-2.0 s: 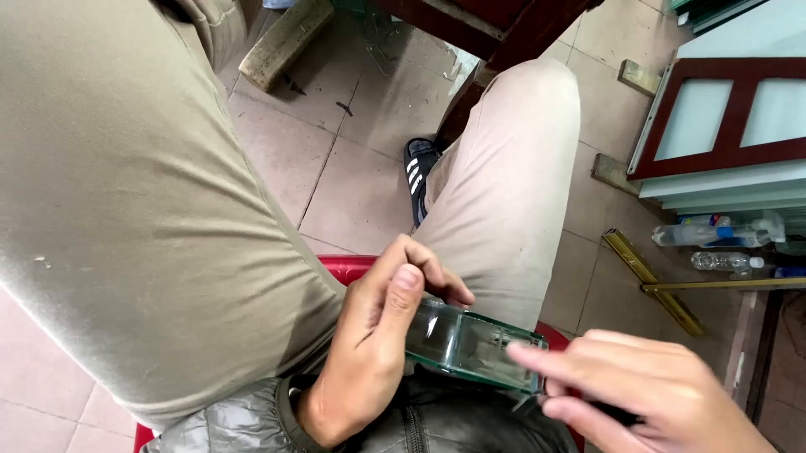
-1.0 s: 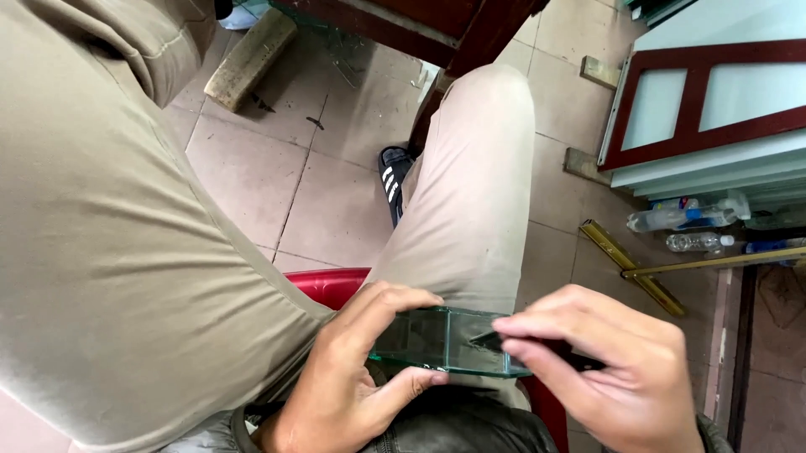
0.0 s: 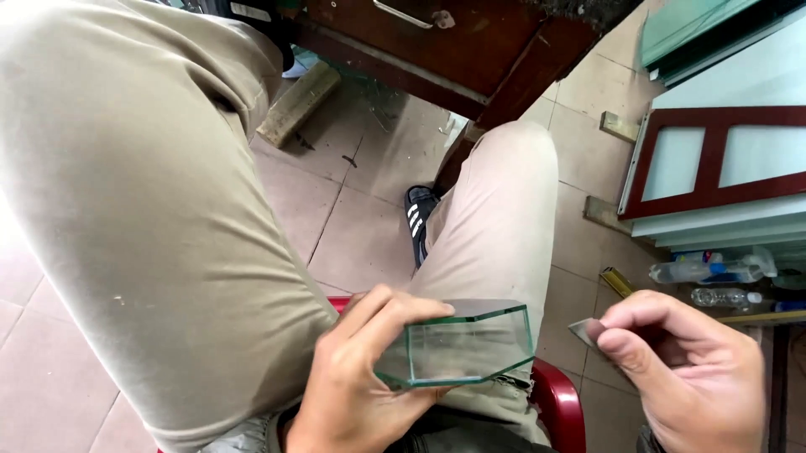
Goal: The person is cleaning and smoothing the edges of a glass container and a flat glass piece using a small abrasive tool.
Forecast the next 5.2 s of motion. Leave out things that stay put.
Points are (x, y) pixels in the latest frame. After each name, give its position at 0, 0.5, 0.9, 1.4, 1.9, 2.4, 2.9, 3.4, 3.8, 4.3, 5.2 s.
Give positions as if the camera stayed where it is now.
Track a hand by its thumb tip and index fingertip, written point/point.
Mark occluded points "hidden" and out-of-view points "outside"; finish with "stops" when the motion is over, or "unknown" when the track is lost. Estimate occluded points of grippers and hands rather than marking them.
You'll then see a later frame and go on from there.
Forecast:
octagonal glass container with black base: (447, 346) (421, 337) (406, 332) (401, 316) (393, 323) (394, 357) (337, 303) (212, 269) (192, 275) (187, 274) (185, 271)
small metal blade: (598, 336) (534, 347) (508, 365) (541, 385) (561, 312) (540, 303) (528, 372) (415, 362) hidden hidden hidden
left hand: (443, 367)/(448, 317) (440, 350)/(427, 322) (414, 333)/(434, 331) (390, 400)/(455, 396) (426, 341)/(386, 257) (402, 328)/(387, 258) (339, 439)/(409, 424) (191, 420)/(298, 414) outside/(286, 422) outside/(284, 416) outside/(279, 420)
right hand: (598, 329)/(605, 335) (542, 335)/(536, 343) (505, 358)/(504, 354) (508, 378)/(511, 382) (585, 323)/(548, 279) (563, 300)/(504, 271) (555, 368)/(538, 362) (409, 357)/(394, 359) (394, 360)/(388, 377) (385, 367)/(398, 383) (388, 356)/(375, 389)

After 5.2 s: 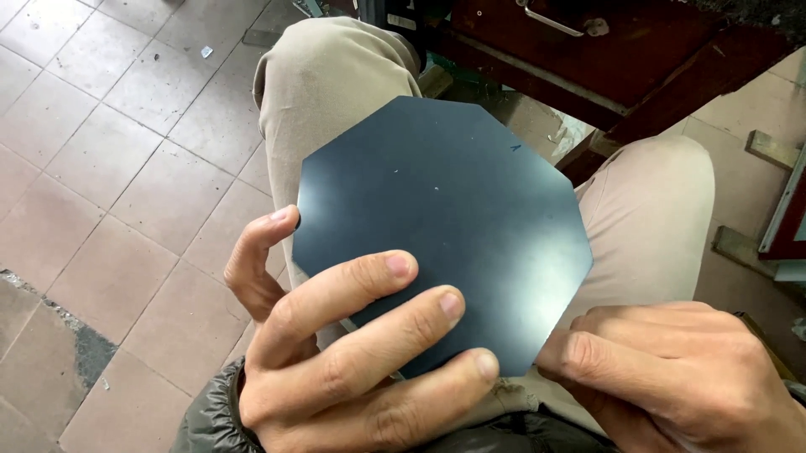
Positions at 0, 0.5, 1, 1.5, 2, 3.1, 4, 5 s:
left hand: (430, 405)/(493, 376) (417, 375)/(496, 378) (432, 384)/(501, 380) (419, 379)/(497, 378) (419, 384)/(490, 373) (425, 390)/(497, 378) (422, 358)/(496, 372) (425, 360)/(499, 373)
right hand: (559, 346)/(535, 375) (577, 349)/(543, 357) (577, 332)/(546, 378) (559, 341)/(527, 371) (572, 347)/(530, 365) (574, 348)/(528, 357) (593, 347)/(522, 351) (593, 354)/(529, 368)

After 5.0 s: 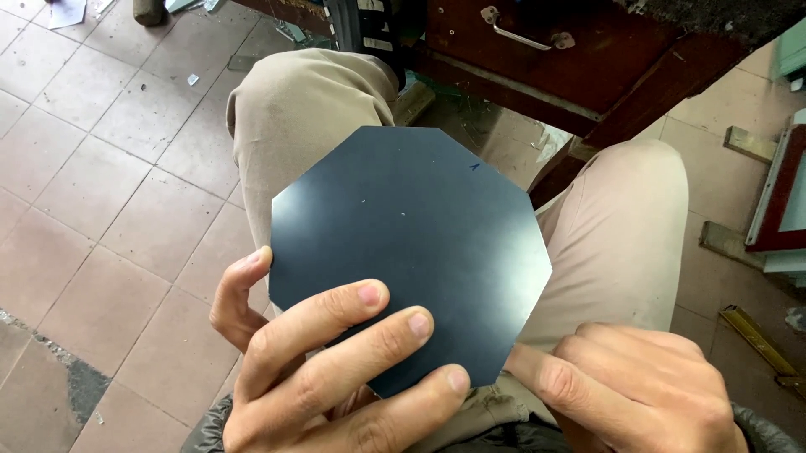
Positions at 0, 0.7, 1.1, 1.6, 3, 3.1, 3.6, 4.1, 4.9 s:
small metal blade: hidden (518, 370) hidden hidden hidden hidden hidden (534, 360) hidden
left hand: (387, 381)/(467, 388) (403, 378)/(467, 391) (396, 379)/(467, 392) (403, 387)/(466, 394) (403, 393)/(459, 391) (390, 395)/(462, 395) (414, 376)/(458, 389) (393, 394)/(464, 391) (394, 368)/(466, 390)
right hand: (559, 363)/(505, 379) (538, 355)/(517, 371) (539, 341)/(513, 385) (527, 345)/(511, 385) (545, 349)/(506, 376) (541, 350)/(510, 388) (561, 365)/(508, 376) (544, 349)/(524, 356) (498, 349)/(508, 381)

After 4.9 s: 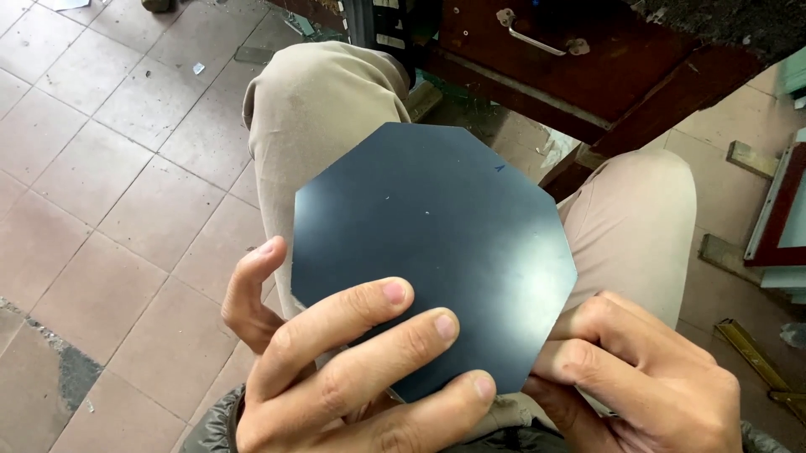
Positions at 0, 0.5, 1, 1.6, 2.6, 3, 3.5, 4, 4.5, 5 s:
small metal blade: hidden hidden hidden hidden (595, 364) (588, 366) (585, 368) (581, 370) stops
left hand: (422, 369)/(490, 394) (422, 369)/(490, 394) (409, 374)/(486, 393) (404, 370)/(488, 392) (419, 369)/(488, 389) (414, 362)/(488, 390) (417, 367)/(489, 390) (411, 381)/(484, 395) (421, 375)/(490, 388) (414, 374)/(483, 393)
right hand: (517, 353)/(525, 386) (521, 339)/(525, 386) (535, 340)/(505, 394) (581, 330)/(513, 390) (524, 343)/(515, 355) (512, 352)/(505, 366) (511, 360)/(499, 363) (501, 356)/(499, 375) (506, 355)/(504, 377) (502, 360)/(519, 387)

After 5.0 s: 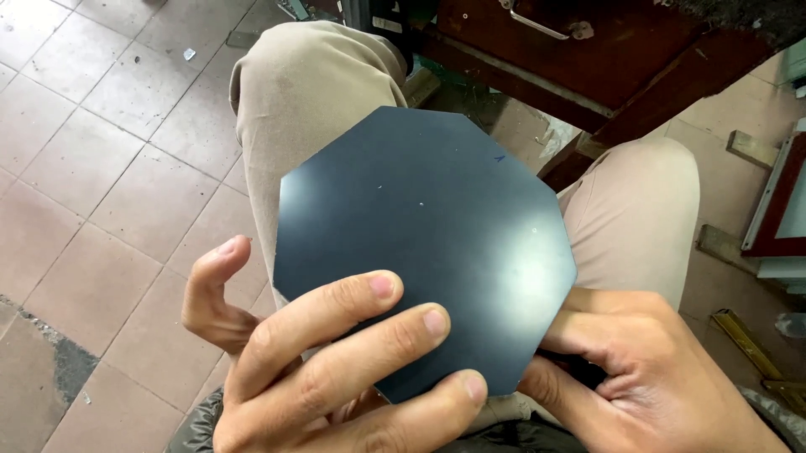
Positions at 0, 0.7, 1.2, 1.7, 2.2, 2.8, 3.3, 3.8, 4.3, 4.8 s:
small metal blade: (577, 367) (583, 369) hidden hidden hidden (579, 366) (579, 360) (588, 356) (596, 363) hidden
left hand: (407, 376)/(481, 394) (406, 368)/(490, 391) (394, 400)/(486, 392) (408, 385)/(489, 394) (400, 384)/(485, 396) (409, 402)/(481, 395) (417, 391)/(483, 397) (424, 396)/(485, 397) (419, 394)/(483, 398) (400, 413)/(483, 396)
right hand: (500, 356)/(518, 383) (524, 355)/(526, 368) (511, 356)/(515, 377) (526, 348)/(515, 384) (518, 348)/(526, 369) (505, 357)/(497, 365) (507, 361)/(495, 363) (514, 355)/(503, 363) (523, 360)/(515, 353) (512, 366)/(529, 388)

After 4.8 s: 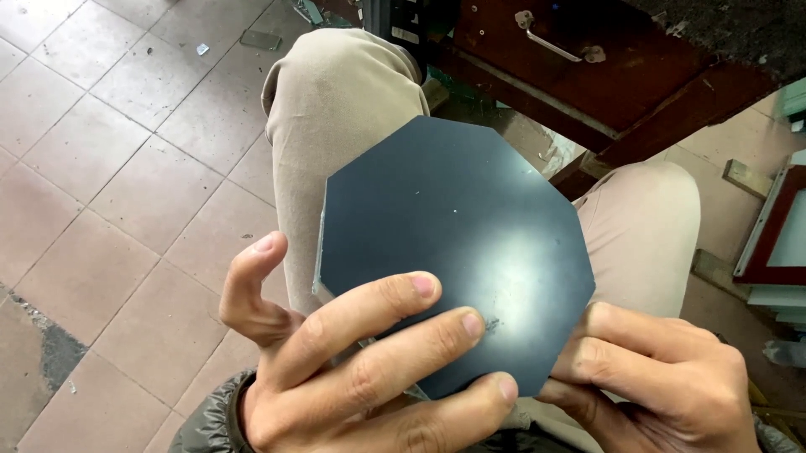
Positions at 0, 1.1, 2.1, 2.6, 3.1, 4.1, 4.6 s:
left hand: (438, 400)/(509, 392) (439, 395)/(502, 396) (433, 403)/(502, 397) (446, 402)/(506, 396) (439, 375)/(504, 398) (441, 382)/(507, 396) (440, 382)/(507, 398)
right hand: (527, 368)/(542, 392) (556, 350)/(547, 400) (539, 367)/(534, 383) (528, 368)/(534, 380) (550, 342)/(533, 392) (533, 356)/(555, 384) (539, 363)/(560, 390)

